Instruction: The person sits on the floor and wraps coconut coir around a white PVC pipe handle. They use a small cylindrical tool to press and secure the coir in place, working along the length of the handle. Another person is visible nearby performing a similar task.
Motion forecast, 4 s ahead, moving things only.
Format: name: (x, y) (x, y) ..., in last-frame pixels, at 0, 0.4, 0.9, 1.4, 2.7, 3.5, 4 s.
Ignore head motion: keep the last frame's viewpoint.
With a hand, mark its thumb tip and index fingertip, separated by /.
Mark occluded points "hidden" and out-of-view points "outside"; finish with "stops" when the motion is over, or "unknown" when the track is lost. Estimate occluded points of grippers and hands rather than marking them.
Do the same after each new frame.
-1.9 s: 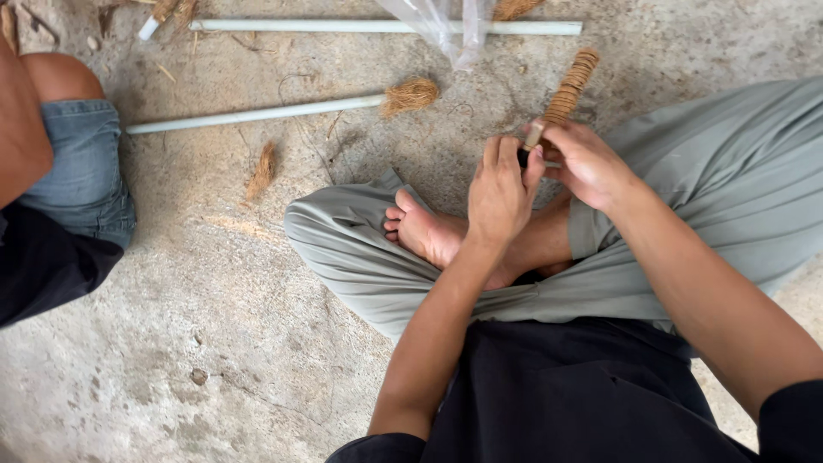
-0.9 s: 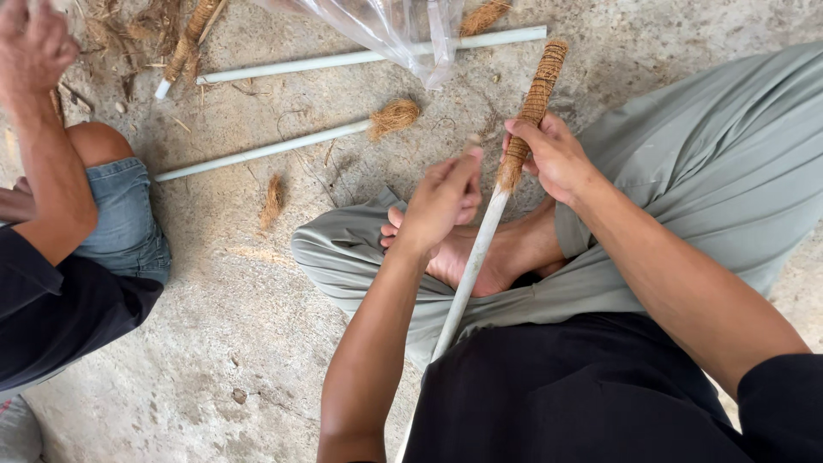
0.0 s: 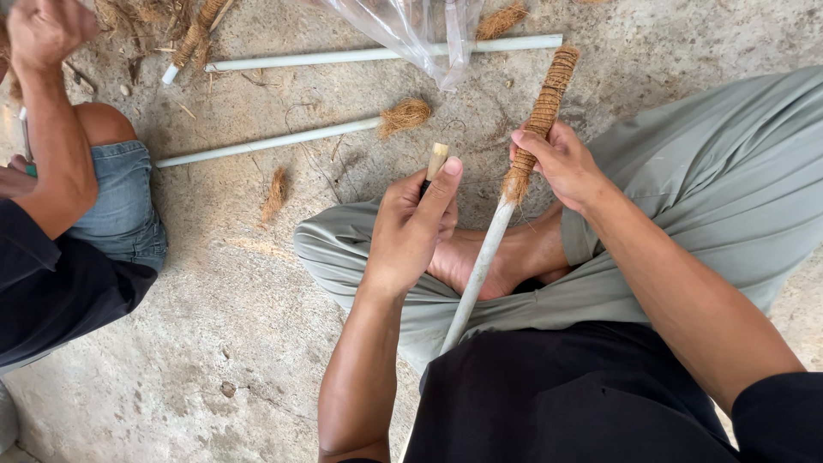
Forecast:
white PVC pipe wrapped with coir: (498, 228) (501, 224) (515, 168) (508, 214) stops
small cylindrical spool of black thread: (433, 170) (436, 173) (489, 169) (569, 170) (598, 96) stops
left hand: (451, 165)/(443, 209) (454, 169)/(449, 207) (496, 183)/(479, 157) (500, 215)/(472, 167) (496, 6)/outside outside outside
right hand: (515, 135)/(517, 137) (516, 133)/(519, 142) (563, 146)/(553, 132) (559, 169)/(545, 170) (585, 106)/(597, 101) stops

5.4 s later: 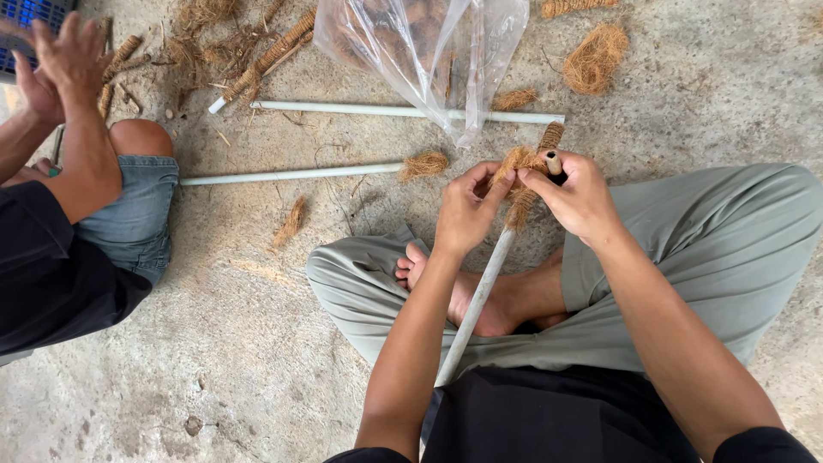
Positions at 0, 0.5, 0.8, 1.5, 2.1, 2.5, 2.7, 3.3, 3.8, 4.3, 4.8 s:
white PVC pipe wrapped with coir: (500, 251) (500, 251) (500, 251) (513, 243) (512, 243) (506, 246) (505, 244) (507, 249) (473, 242) (438, 230) (403, 225)
small cylindrical spool of black thread: (554, 167) (569, 176) (578, 192) (558, 204) (556, 206) (566, 204) (565, 201) (585, 196) (682, 186) (636, 206) (516, 301)
tuft of coconut coir: (517, 167) (505, 178) (494, 198) (506, 213) (511, 202) (517, 212) (513, 213) (522, 225) hidden hidden hidden
left hand: (511, 175)/(507, 171) (497, 178)/(495, 183) (493, 202)/(484, 191) (506, 220)/(502, 207) (511, 208)/(516, 209) (521, 204)/(517, 215) (501, 187)/(511, 205) (537, 201)/(541, 217) (531, 199)/(516, 208) (486, 185)/(466, 200) (465, 192)/(456, 186)
right hand: (521, 176)/(524, 174) (536, 189)/(543, 190) (546, 197)/(565, 211) (524, 210)/(528, 215) (526, 208)/(531, 218) (538, 202)/(538, 215) (537, 202)/(538, 211) (544, 209)/(546, 202) (651, 177)/(650, 209) (602, 198)/(588, 215) (508, 298)/(522, 293)

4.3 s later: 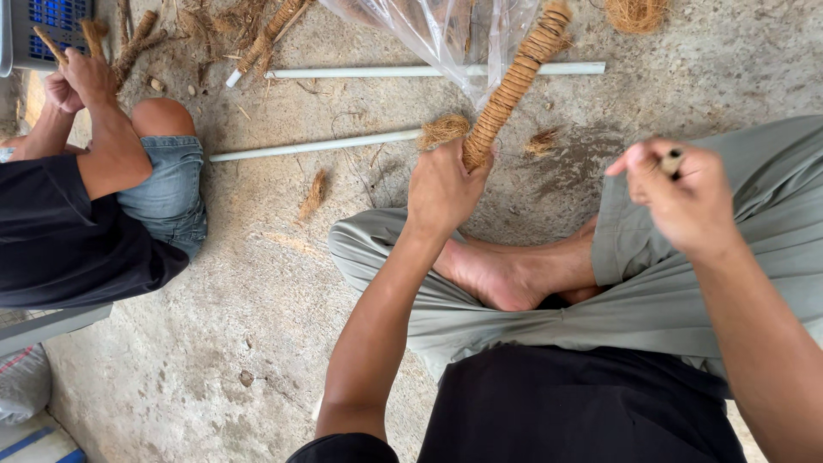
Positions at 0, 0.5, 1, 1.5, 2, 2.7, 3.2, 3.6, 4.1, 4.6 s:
white PVC pipe wrapped with coir: (444, 199) (409, 195) (438, 230) (424, 238) (437, 245) (443, 251) (464, 241) (432, 218) (418, 222) (447, 244)
small cylindrical spool of black thread: (671, 163) (524, 276) (548, 80) (531, 264) (582, 206) (589, 203) (693, 130) (647, 251) (522, 193) (556, 100)
left hand: (493, 148)/(473, 165) (474, 155)/(464, 149) (527, 234)/(526, 232) (520, 230)/(509, 221) (529, 248)/(517, 218) (533, 242)/(529, 217) (539, 243)/(525, 211) (496, 181)/(478, 164) (509, 197)/(505, 189) (570, 267)/(539, 245)
right hand: (629, 156)/(614, 175) (515, 273)/(531, 267) (535, 102)/(560, 101) (522, 266)/(563, 253) (580, 235)/(589, 201) (584, 229)/(584, 197) (631, 145)/(692, 141) (615, 242)/(622, 254) (521, 178)/(550, 188) (535, 128)/(592, 119)

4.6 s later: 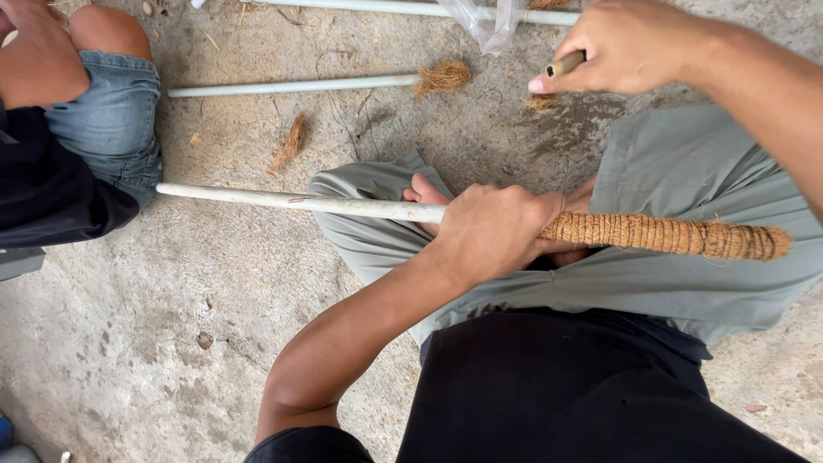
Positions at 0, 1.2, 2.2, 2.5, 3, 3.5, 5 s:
white PVC pipe wrapped with coir: (444, 215) (409, 150) (414, 156) (418, 194) (456, 222) (434, 158) (489, 216)
small cylindrical spool of black thread: (566, 64) (561, 164) (522, 263) (546, 131) (550, 73) (584, 116) (546, 94)
left hand: (571, 244)/(539, 219) (469, 111)/(449, 112) (482, 121)/(467, 117) (526, 182)/(525, 180) (554, 247)/(542, 219) (489, 119)/(480, 108) (557, 214)/(533, 192)
right hand: (541, 94)/(601, 88) (523, 151)/(559, 187) (511, 231)/(541, 235) (566, 114)/(558, 115) (530, 97)/(583, 86) (562, 108)/(539, 132) (516, 125)/(573, 137)

